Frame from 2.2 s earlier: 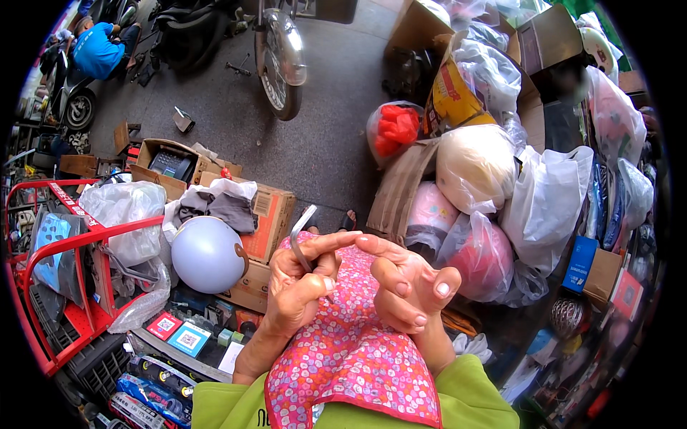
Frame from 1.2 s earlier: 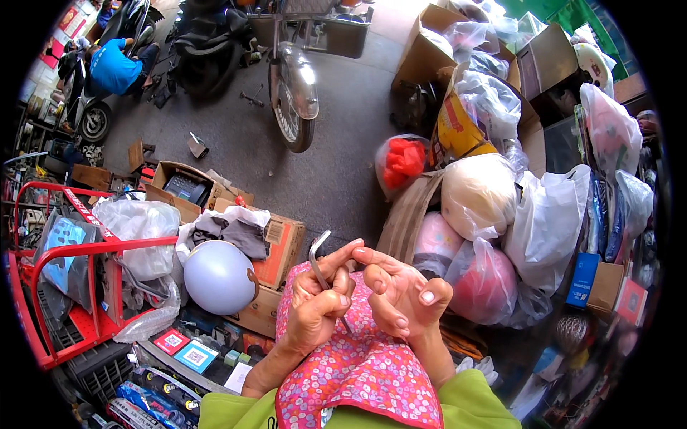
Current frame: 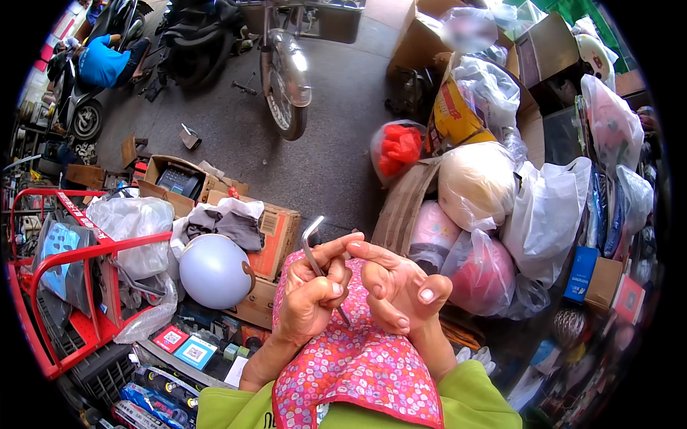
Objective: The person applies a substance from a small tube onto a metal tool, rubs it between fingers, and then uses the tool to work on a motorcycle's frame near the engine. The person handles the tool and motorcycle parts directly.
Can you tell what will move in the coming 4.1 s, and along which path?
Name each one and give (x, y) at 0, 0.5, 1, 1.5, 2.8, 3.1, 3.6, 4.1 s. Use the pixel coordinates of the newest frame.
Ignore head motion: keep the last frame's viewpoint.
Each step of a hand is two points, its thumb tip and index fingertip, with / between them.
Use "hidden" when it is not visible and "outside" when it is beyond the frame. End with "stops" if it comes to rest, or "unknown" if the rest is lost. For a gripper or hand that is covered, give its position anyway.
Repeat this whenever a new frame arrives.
left hand: (337, 286)/(355, 237) (325, 284)/(344, 236) (321, 287)/(343, 245) (324, 288)/(342, 242) (331, 289)/(343, 239) (333, 288)/(343, 236) (334, 295)/(348, 244) (326, 290)/(348, 243)
right hand: (436, 296)/(357, 242) (429, 288)/(344, 250) (430, 292)/(346, 251) (428, 293)/(349, 251) (426, 295)/(357, 237) (426, 300)/(360, 237) (414, 310)/(355, 235) (423, 306)/(352, 247)

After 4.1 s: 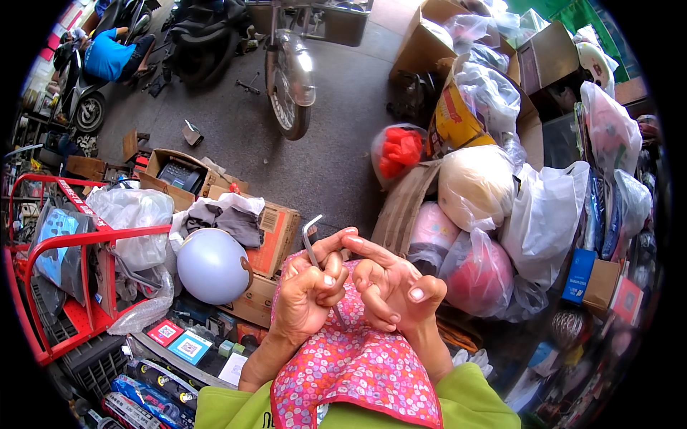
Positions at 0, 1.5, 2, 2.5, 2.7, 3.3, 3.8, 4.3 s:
silver L-shaped hex key: (317, 266) (301, 246) (277, 226) (302, 153) (323, 109) (362, 52) (342, 44) (322, 45)
left hand: (329, 279)/(351, 233) (317, 259)/(333, 210) (289, 236)/(310, 195) (312, 158)/(329, 129) (335, 111)/(349, 92) (370, 51)/(377, 44) (341, 39)/(361, 32) (333, 48)/(350, 34)
right hand: (426, 296)/(355, 237) (421, 272)/(349, 215) (398, 246)/(323, 193) (415, 146)/(338, 122) (432, 97)/(363, 77) (452, 56)/(388, 42) (441, 41)/(377, 26) (427, 43)/(358, 30)

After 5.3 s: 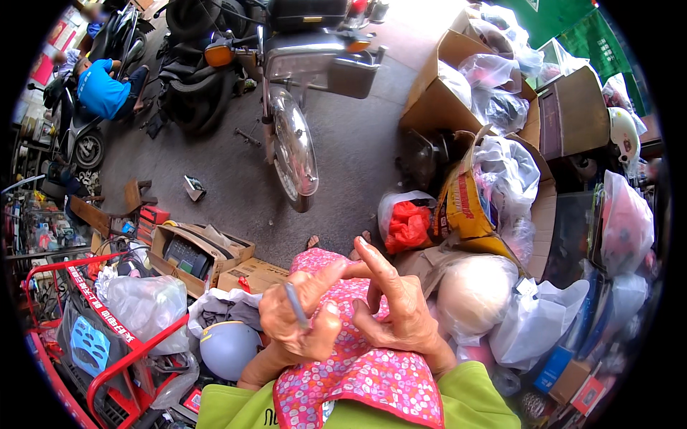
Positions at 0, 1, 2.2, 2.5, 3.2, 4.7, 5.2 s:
silver L-shaped hex key: (299, 313) (363, 304) (304, 289) (333, 273) (283, 272) (131, 239) (108, 153)
left hand: (326, 304)/(331, 258) (361, 291)/(377, 249) (336, 287)/(340, 244) (351, 283)/(369, 236) (303, 277)/(311, 226) (122, 238)/(134, 207) (101, 151)/(120, 129)
right hand: (359, 308)/(357, 240) (365, 303)/(364, 244) (397, 311)/(379, 218) (395, 305)/(355, 222) (383, 280)/(341, 210) (157, 229)/(141, 213) (128, 131)/(125, 121)

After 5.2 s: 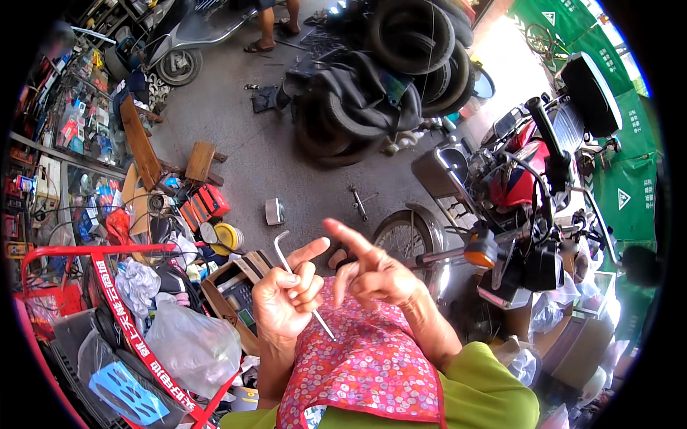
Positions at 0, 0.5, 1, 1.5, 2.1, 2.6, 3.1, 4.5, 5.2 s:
silver L-shaped hex key: (298, 287) (335, 146) (347, 97) (365, 146) (359, 166) (387, 190) (417, 199) (415, 186) (477, 153)
left hand: (287, 277)/(322, 240) (342, 131)/(375, 132) (355, 91)/(384, 114) (377, 152)/(381, 155) (372, 174)/(375, 165) (385, 189)/(388, 194) (409, 204)/(417, 210) (411, 172)/(419, 177) (481, 148)/(483, 153)
right hand: (356, 289)/(330, 222) (372, 173)/(376, 127) (361, 132)/(388, 111) (408, 199)/(425, 196) (420, 208)/(435, 205) (406, 209)/(420, 204) (410, 216)/(427, 212) (420, 206)/(442, 222) (439, 209)/(450, 212)

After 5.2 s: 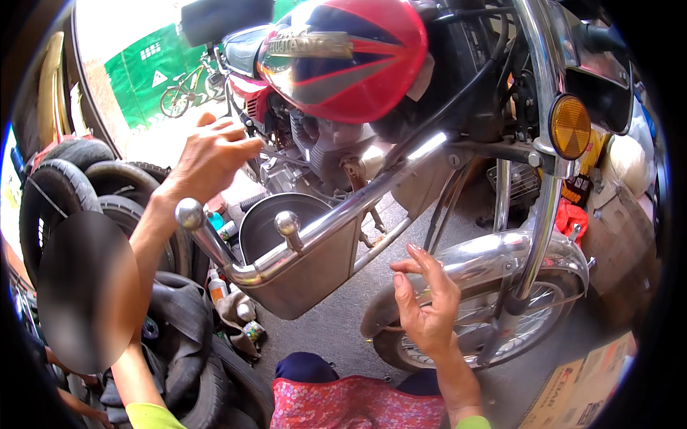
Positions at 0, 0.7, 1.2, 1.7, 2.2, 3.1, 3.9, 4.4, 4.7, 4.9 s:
silver L-shaped hex key: (255, 166) hidden hidden hidden (320, 174) (343, 166) (347, 163) hidden hidden hidden
left hand: (244, 155)/(256, 151) (316, 162)/(321, 156) (323, 165)/(326, 160) (322, 172)/(327, 163) (298, 176)/(299, 171) (316, 171)/(320, 162) (320, 165)/(325, 157) (323, 171)/(326, 161) stops
right hand: (398, 278)/(410, 247) (404, 251)/(414, 226) (406, 255)/(417, 229) (407, 257)/(416, 232) (405, 257)/(414, 232) (407, 256)/(414, 231) (405, 259)/(414, 233) (404, 259)/(411, 234) stops

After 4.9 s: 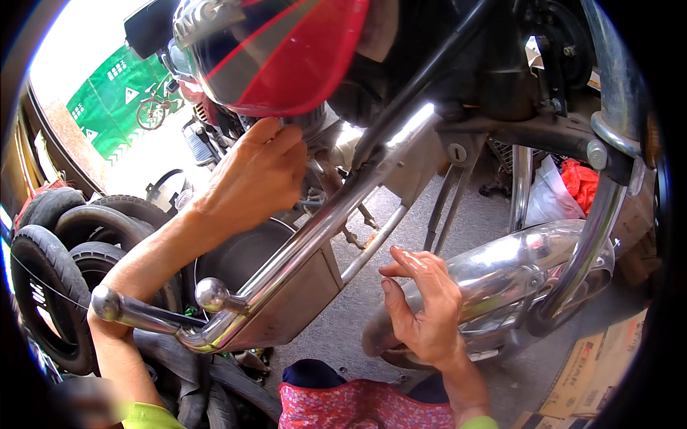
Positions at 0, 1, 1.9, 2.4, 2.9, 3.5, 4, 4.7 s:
silver L-shaped hex key: hidden hidden (294, 185) (290, 175) (284, 159) (374, 383) (354, 363) (340, 347)
left hand: (277, 186)/(282, 167) (292, 177)/(293, 167) (257, 202)/(257, 190) (258, 158)/(248, 146) (189, 175)/(191, 158) (136, 317)/(101, 263) (70, 255)/(64, 227) (112, 317)/(109, 299)
right hand: (391, 283)/(394, 252) (378, 267)/(391, 256) (300, 209)/(304, 172) (303, 173)/(321, 179) (293, 180)/(306, 175) (394, 394)/(397, 386) (370, 391)/(372, 387) (369, 391)/(364, 371)

